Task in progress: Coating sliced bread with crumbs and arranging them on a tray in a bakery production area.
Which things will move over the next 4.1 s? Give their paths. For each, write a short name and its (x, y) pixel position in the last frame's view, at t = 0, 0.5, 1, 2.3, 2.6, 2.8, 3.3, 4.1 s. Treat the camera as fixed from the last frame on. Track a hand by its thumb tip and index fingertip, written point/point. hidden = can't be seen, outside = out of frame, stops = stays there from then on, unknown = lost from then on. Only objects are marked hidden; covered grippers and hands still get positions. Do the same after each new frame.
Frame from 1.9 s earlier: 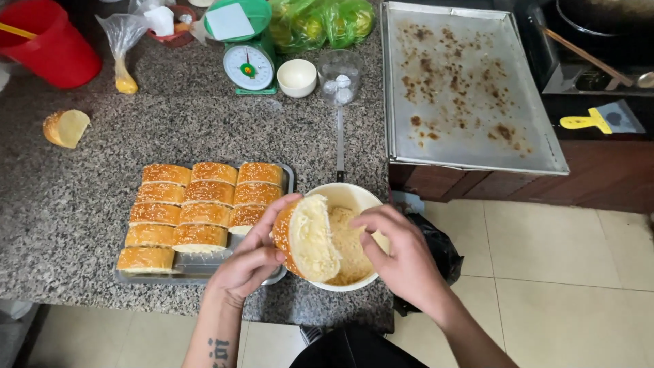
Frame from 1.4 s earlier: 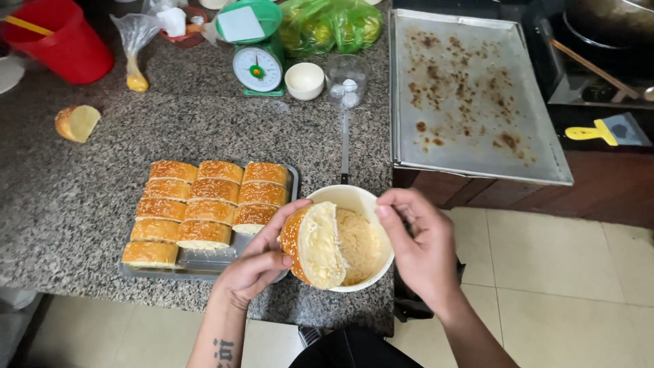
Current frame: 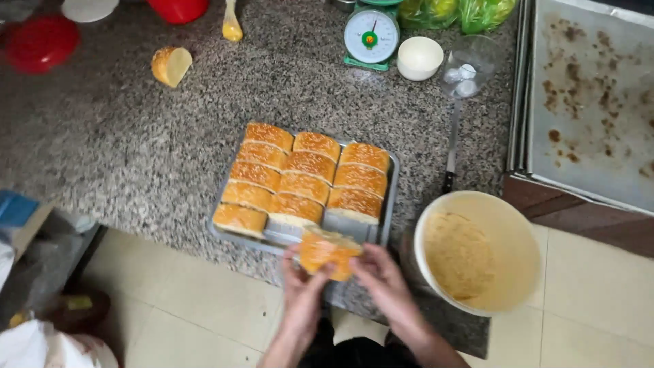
sesame bread slice: (329, 254) (334, 245) (297, 250) hidden hidden hidden hidden (331, 252)
sesame bread slice: (172, 65) (172, 65) (172, 65) (172, 65) (170, 62) (174, 64) (274, 103) (490, 260)
left hand: (329, 267)/(302, 246) (311, 263)/(304, 231) (271, 262)/(268, 240) (165, 73)/(169, 104) (176, 60)/(172, 94) (186, 69)/(159, 85) (271, 119)/(263, 74) (484, 291)/(489, 238)
right hand: (353, 264)/(357, 249) (354, 244)/(359, 238) (309, 243)/(313, 242) (428, 200)/(415, 199) (469, 216)/(452, 226) (455, 211)/(440, 212) (347, 187)/(375, 141) (606, 242)/(602, 222)

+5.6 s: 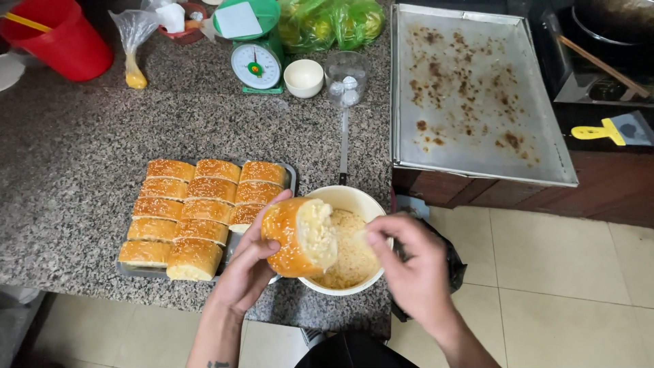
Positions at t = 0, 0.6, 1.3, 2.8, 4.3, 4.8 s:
sesame bread slice: (299, 237) (298, 248) (329, 241) (347, 237) (307, 247) (313, 259)
left hand: (279, 250)/(289, 197) (275, 255)/(295, 205) (332, 250)/(322, 159) (345, 255)/(352, 216) (278, 266)/(291, 211) (284, 273)/(300, 219)
right hand: (369, 238)/(367, 229) (358, 238)/(352, 230) (343, 243)/(344, 194) (412, 209)/(408, 194) (340, 251)/(338, 250) (336, 233)/(333, 225)

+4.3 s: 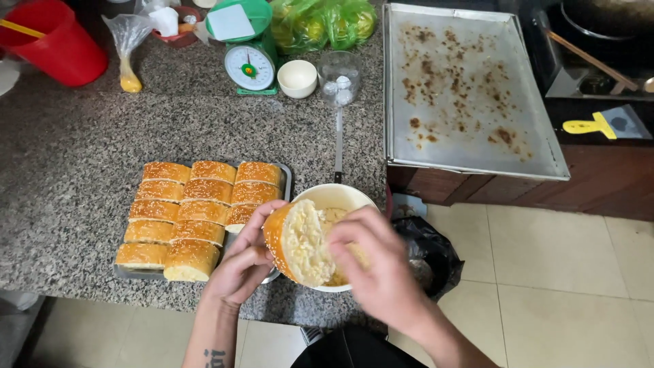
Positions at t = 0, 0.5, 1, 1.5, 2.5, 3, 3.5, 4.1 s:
sesame bread slice: (299, 242) (305, 254) (301, 256) (237, 260) (251, 246) (241, 245) stops
left hand: (271, 262)/(284, 207) (278, 269)/(293, 216) (276, 273)/(286, 216) (219, 291)/(200, 242) (231, 262)/(228, 250) (207, 238)/(211, 244) (365, 140)/(377, 128) (151, 245)/(144, 233)
right hand: (331, 245)/(329, 244) (328, 228)/(324, 220) (330, 227)/(350, 195) (286, 260)/(293, 239) (266, 259)/(267, 254) (235, 258)/(237, 235) (407, 88)/(400, 67) (419, 192)/(418, 177)

